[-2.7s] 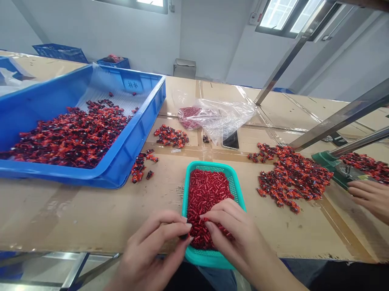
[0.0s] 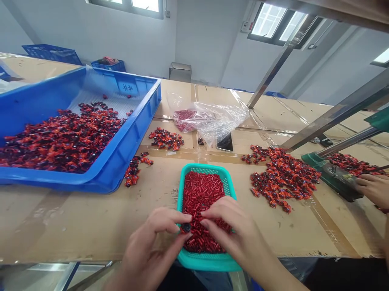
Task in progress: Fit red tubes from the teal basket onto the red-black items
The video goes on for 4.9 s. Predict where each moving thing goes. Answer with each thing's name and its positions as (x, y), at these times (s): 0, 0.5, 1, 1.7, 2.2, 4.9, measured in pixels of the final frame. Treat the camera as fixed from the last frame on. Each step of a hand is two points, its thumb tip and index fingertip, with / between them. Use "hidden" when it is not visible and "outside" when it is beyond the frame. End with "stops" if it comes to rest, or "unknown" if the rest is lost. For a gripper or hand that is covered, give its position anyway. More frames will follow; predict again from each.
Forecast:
red-black item: (185, 229) (195, 244) (199, 249) (205, 257) (204, 250) hidden
left hand: (182, 230)/(179, 233) (188, 240)/(186, 270) (196, 263)/(209, 267) (198, 247)/(179, 288) (196, 243)/(184, 283) unknown
right hand: (205, 218)/(202, 220) (200, 241)/(207, 249) (206, 287)/(195, 280) (216, 261)/(197, 275) (213, 248)/(213, 237) (213, 264)/(211, 276)

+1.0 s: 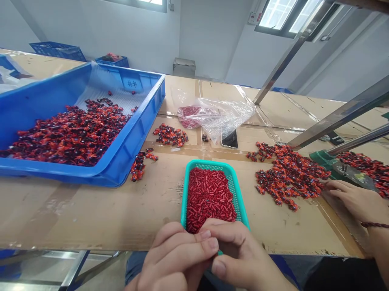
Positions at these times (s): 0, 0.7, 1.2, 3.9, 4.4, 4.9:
red-black item: (205, 242) (211, 250) (211, 243) hidden hidden hidden
red-black item: hidden hidden hidden (219, 260) (222, 278) (216, 252)
left hand: (203, 255)/(216, 259) (205, 240)/(186, 277) (202, 236)/(191, 273) unknown
right hand: (214, 277)/(201, 271) (224, 254)/(203, 266) (219, 242)/(220, 231) (219, 257)/(217, 268) outside/(203, 259) (228, 250)/(209, 231)

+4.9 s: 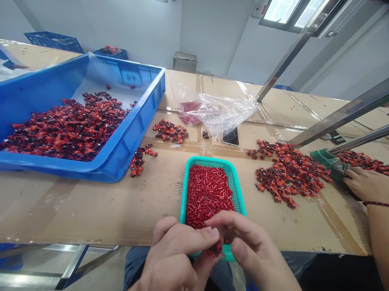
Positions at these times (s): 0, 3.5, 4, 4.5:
red-black item: hidden (211, 263) (219, 258) (256, 187)
right hand: (228, 248)/(209, 228) (211, 277)/(204, 243) (214, 270)/(203, 269) (262, 180)/(261, 178)

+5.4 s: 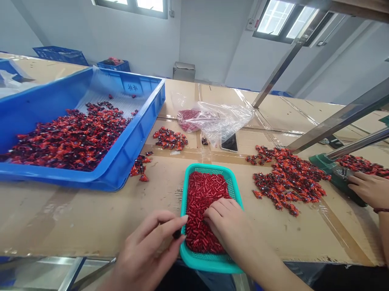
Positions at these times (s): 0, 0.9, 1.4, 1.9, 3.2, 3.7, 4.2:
red-black item: (177, 233) (197, 252) hidden hidden hidden hidden hidden
red-black item: (144, 178) (144, 178) (144, 178) hidden (192, 251) (217, 232) (232, 220)
left hand: (175, 229)/(189, 220) (185, 246)/(194, 257) unknown
right hand: (210, 212)/(208, 220) (201, 258)/(209, 264) unknown

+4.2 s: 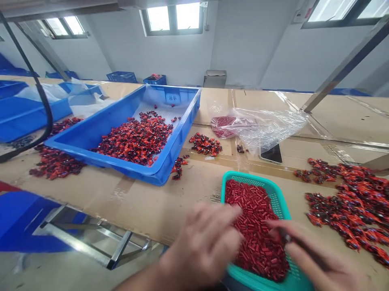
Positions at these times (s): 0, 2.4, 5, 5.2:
left hand: (231, 232)/(233, 231) (187, 173)/(185, 169) (198, 159)/(195, 150) (198, 157)/(195, 150)
right hand: (281, 244)/(268, 227) (330, 206)/(331, 207) unknown

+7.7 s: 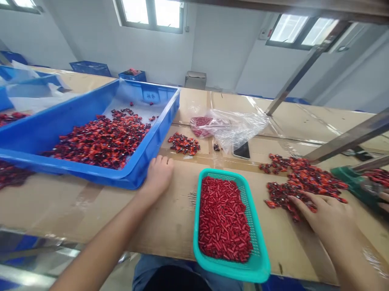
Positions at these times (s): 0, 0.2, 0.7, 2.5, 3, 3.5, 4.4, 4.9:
red-black item: (172, 171) (177, 179) (193, 204) (227, 277) (241, 272) (272, 204) hidden hidden
red-black item: hidden hidden hidden hidden hidden hidden (207, 228) (217, 238)
left hand: (179, 165)/(177, 158) (180, 165)/(177, 163) (197, 205)/(203, 198) unknown
right hand: (295, 192)/(295, 194) (275, 198)/(272, 190) (227, 213)/(223, 218) outside/(208, 268) outside/(209, 263) (286, 199)/(281, 197) (226, 224)/(225, 225) (214, 253)/(219, 242)

